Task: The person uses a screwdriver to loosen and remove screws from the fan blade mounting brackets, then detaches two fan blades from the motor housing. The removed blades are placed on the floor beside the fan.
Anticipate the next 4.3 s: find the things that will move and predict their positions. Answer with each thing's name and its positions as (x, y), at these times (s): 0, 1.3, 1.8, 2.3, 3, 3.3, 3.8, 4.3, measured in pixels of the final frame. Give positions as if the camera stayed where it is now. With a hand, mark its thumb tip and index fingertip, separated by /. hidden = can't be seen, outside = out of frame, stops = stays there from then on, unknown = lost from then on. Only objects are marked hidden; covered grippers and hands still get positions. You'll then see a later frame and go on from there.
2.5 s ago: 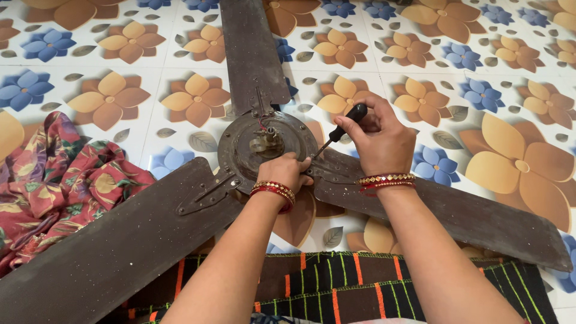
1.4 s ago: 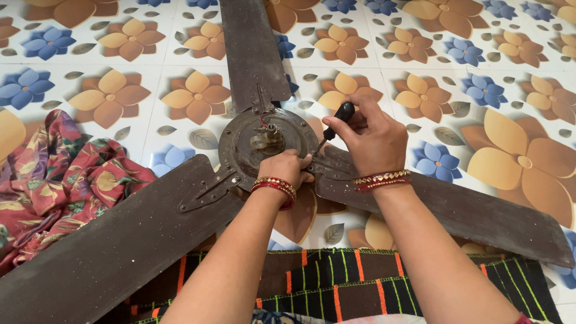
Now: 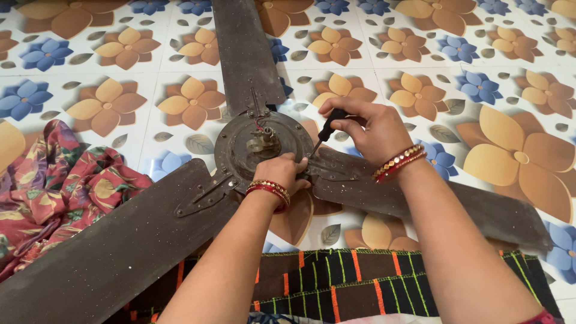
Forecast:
left hand: (306, 187)/(305, 164) (309, 171)/(296, 164) (306, 171)/(302, 159) stops
right hand: (336, 126)/(326, 109) (331, 114)/(344, 92) (337, 116)/(329, 96) (316, 113)/(330, 98) (329, 108)/(335, 103) (332, 107)/(340, 103) (316, 117)/(326, 109) (330, 114)/(326, 96)

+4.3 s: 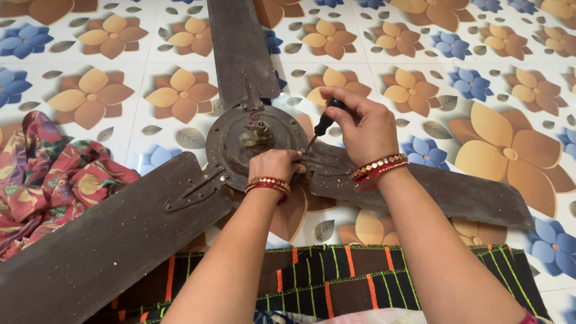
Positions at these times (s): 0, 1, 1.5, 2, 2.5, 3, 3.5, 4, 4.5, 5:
black-handled screwdriver: (322, 126) (321, 126) (321, 124) (321, 123) (325, 121) (334, 122) (338, 134) (327, 124) stops
right hand: (329, 111)/(325, 93) (320, 109)/(329, 86) (318, 111)/(331, 88) (322, 110)/(331, 86) (339, 102)/(333, 83) (345, 102)/(337, 87) (340, 101)/(346, 91) (325, 100)/(328, 92) (338, 110)/(334, 87) (335, 105)/(336, 82)

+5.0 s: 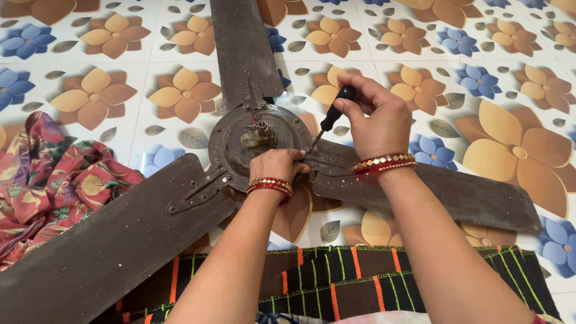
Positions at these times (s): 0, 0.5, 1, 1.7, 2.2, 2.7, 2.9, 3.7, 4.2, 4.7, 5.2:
right hand: (339, 103)/(341, 79) (335, 100)/(344, 83) (329, 107)/(332, 86) (341, 101)/(345, 82) (331, 103)/(338, 86) (328, 106)/(334, 92) (336, 99)/(342, 85) (334, 101)/(340, 85) (336, 99)/(342, 85) (337, 98)/(343, 84) (330, 102)/(337, 87)

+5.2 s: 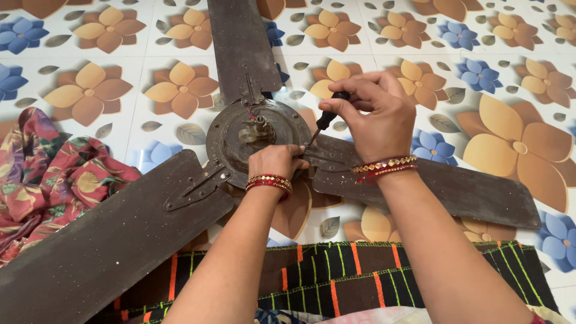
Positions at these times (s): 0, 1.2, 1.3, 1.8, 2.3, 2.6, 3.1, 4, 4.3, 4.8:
black-handled screwdriver: (325, 120) (330, 117) (327, 116) (326, 116) (329, 118) (327, 115) (327, 119) (330, 116) (331, 117) (338, 104)
left hand: (305, 163)/(301, 150) (306, 164)/(301, 150) (306, 165)/(302, 150) (306, 165)/(301, 151) (306, 166)/(300, 154) (306, 166)/(301, 152) (306, 166)/(300, 153) (306, 165)/(299, 151) (304, 166)/(298, 150) (311, 154)/(303, 150)
right hand: (329, 99)/(336, 85) (336, 92)/(344, 77) (338, 95)/(341, 78) (335, 98)/(335, 78) (335, 91)/(339, 78) (339, 95)/(336, 72) (333, 100)/(325, 75) (341, 106)/(326, 84) (332, 108)/(340, 86) (353, 100)/(362, 98)

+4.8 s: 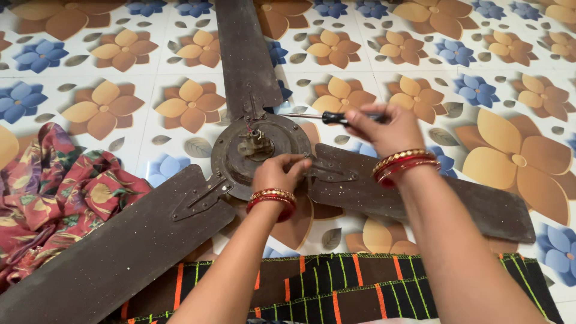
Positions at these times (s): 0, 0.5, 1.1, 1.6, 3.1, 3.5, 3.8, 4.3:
black-handled screwdriver: (333, 117) (292, 166) (290, 208) (288, 242) stops
small metal screw: (308, 155) hidden hidden hidden (355, 146) (338, 151) (328, 154) (307, 160)
left hand: (309, 165)/(300, 161) (293, 182)/(281, 179) (294, 232)/(288, 223) (305, 194)/(305, 163) (297, 195)/(299, 168) (299, 195)/(297, 171) (299, 197)/(296, 175) (301, 163)/(301, 157)
right hand: (347, 113)/(356, 111) (318, 152)/(320, 150) (308, 159)/(310, 154) (309, 158)/(314, 154) (363, 144)/(357, 142) (327, 152)/(323, 153) (309, 170)/(309, 158) (314, 159)/(315, 160)

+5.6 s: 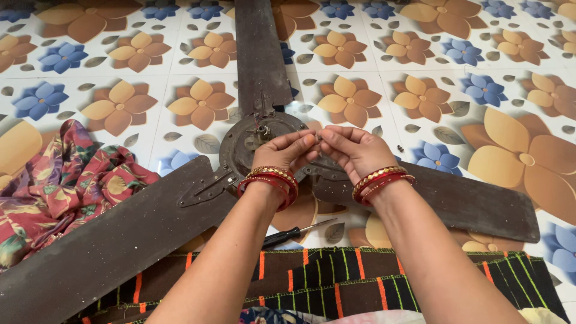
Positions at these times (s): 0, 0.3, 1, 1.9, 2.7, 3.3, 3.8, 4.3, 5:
brown fan blade with bracket: (426, 196) (426, 196) (426, 196) (426, 196) (426, 196) (426, 196) (435, 189) (482, 155) (435, 144)
small metal screw: (318, 135) (321, 134) (328, 124) (409, 143) hidden hidden hidden hidden hidden
left hand: (308, 137)/(310, 133) (314, 132)/(315, 128) (323, 129)/(326, 119) (378, 145)/(376, 138) (350, 146)/(352, 138) (299, 145)/(308, 133) (299, 163)/(302, 148) (394, 106)/(389, 109) (368, 79)/(361, 92)
right hand: (333, 133)/(329, 130) (330, 129)/(327, 130) (336, 123)/(328, 127) (414, 142)/(411, 141) (378, 148)/(377, 137) (367, 190)/(369, 133) (383, 207)/(382, 132) (418, 158)/(462, 75) (488, 138)/(479, 143)

